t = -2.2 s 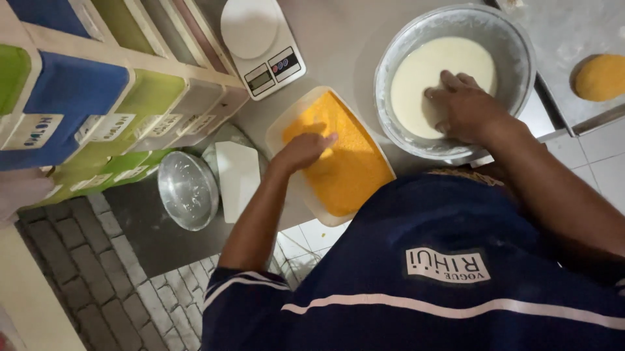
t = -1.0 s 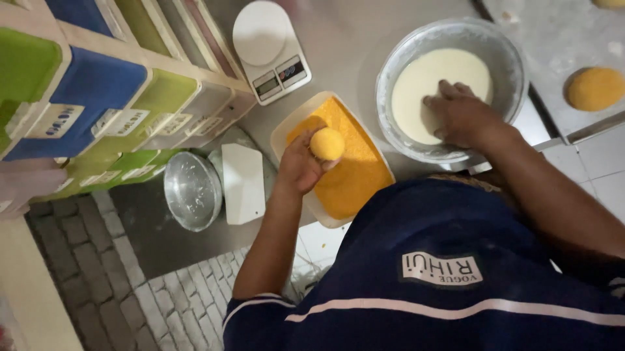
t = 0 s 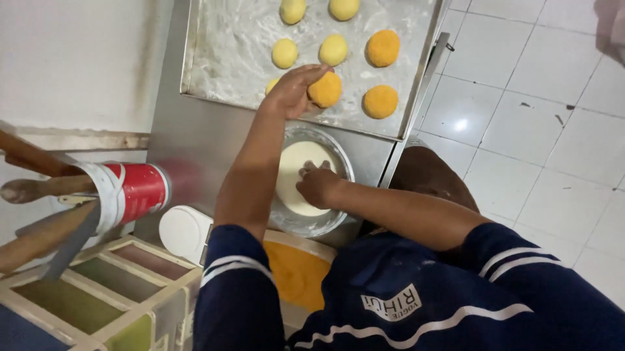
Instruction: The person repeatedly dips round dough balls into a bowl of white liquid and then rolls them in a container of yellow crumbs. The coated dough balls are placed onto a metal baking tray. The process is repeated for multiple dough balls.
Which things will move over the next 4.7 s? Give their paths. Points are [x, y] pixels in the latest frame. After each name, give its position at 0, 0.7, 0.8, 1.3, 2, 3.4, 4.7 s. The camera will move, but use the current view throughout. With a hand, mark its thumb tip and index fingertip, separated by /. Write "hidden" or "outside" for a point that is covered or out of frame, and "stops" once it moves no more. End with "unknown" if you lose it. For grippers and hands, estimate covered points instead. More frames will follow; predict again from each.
orange crumb-coated dough ball: [324, 89] [327, 102] [324, 97] stops
left hand: [326, 65]/[331, 70] [325, 96]/[316, 83] [318, 100]/[318, 75] [326, 118]/[332, 87] [223, 249]/[195, 243] [256, 290]/[247, 289] [259, 288]/[253, 287]
right hand: [308, 191]/[302, 189] [310, 189]/[305, 192] [309, 190]/[304, 192] [311, 191]/[305, 190] [292, 178]/[280, 173] [317, 201]/[319, 197] [300, 181]/[285, 169]

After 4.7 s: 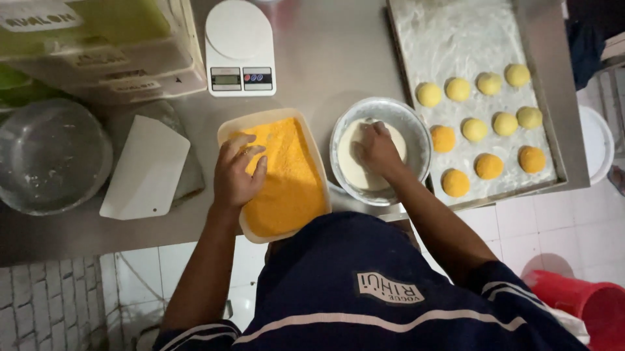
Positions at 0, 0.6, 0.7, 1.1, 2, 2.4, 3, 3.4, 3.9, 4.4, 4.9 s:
right hand: [357, 146]/[361, 127] [353, 196]/[347, 184] [357, 188]/[350, 182] [369, 156]/[369, 134] [389, 135]/[364, 141] [458, 104]/[403, 105] [393, 154]/[387, 144] [399, 136]/[410, 131] [441, 121]/[447, 118] [385, 152]/[383, 140] [496, 121]/[499, 122]

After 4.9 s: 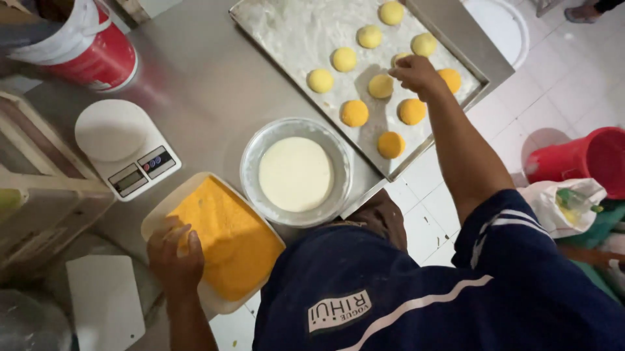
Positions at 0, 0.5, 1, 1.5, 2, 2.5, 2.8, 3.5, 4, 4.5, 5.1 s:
round yellow dough ball: [381, 86] [379, 87] [378, 93] [363, 107] [303, 171] stops
round yellow dough ball: [400, 61] [400, 61] [400, 61] [400, 61] [400, 61] [400, 61] [401, 62] [399, 72] [307, 126] [219, 183] [219, 183]
left hand: [191, 231]/[184, 228] [205, 228]/[189, 231] [198, 231]/[184, 230] [193, 231]/[191, 229] [195, 231]/[190, 226] [191, 229]/[177, 226] [191, 228]/[175, 223] [185, 231]/[178, 227] [184, 228]/[180, 224] stops
right hand: [389, 69]/[394, 67] [373, 90]/[382, 79] [373, 101]/[379, 86] [358, 109]/[359, 98] [310, 160]/[305, 150] [410, 47]/[420, 49] [405, 57]/[419, 64] [400, 72]/[412, 61] [330, 127]/[326, 107] [288, 149]/[280, 140] [291, 185]/[284, 181]

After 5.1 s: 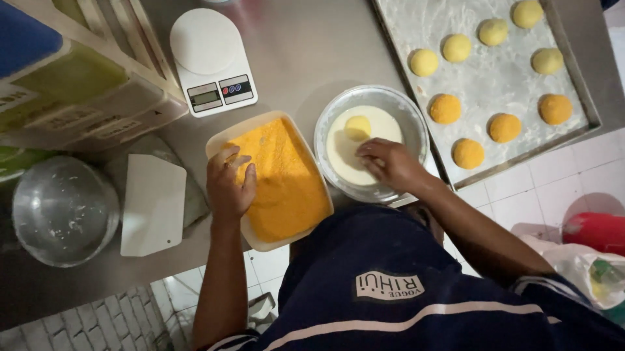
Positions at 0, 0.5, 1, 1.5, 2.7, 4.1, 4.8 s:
right hand: [363, 161]/[358, 154] [334, 159]/[333, 164] [369, 152]/[366, 161] [394, 135]/[392, 138] [345, 139]/[351, 144] [358, 114]/[357, 117] [352, 134]/[353, 144]

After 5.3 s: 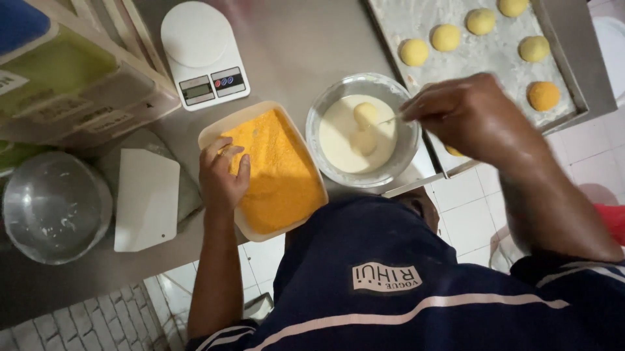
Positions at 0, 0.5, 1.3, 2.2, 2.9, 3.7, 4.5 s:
round yellow dough ball: [363, 142] [363, 142] [363, 142] [363, 142] [363, 142] [356, 166] [351, 166]
right hand: [410, 119]/[404, 116] [379, 102]/[378, 96] [344, 171]/[351, 167] [397, 104]/[371, 100] [368, 131]/[367, 117] [356, 177]/[349, 160] [352, 157]/[343, 149]

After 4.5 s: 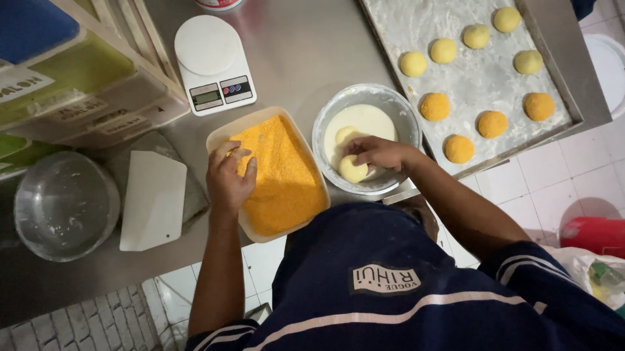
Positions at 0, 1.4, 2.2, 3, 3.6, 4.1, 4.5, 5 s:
round yellow dough ball: [353, 168] [297, 151] [256, 154] stops
plastic container of yellow crumbs: [269, 174] [269, 174] [269, 174] [269, 174] [269, 174] [251, 147] [255, 143] [257, 143]
left hand: [254, 159]/[250, 153] [214, 161]/[230, 143] [240, 155]/[237, 145] [303, 200]/[304, 191] [309, 214]/[309, 201] [253, 149]/[252, 144] [260, 165]/[225, 148] [271, 177]/[251, 167]
right hand: [355, 160]/[346, 153] [313, 150]/[304, 132] [317, 144]/[312, 132] [375, 173]/[373, 149] [379, 169]/[374, 146] stops

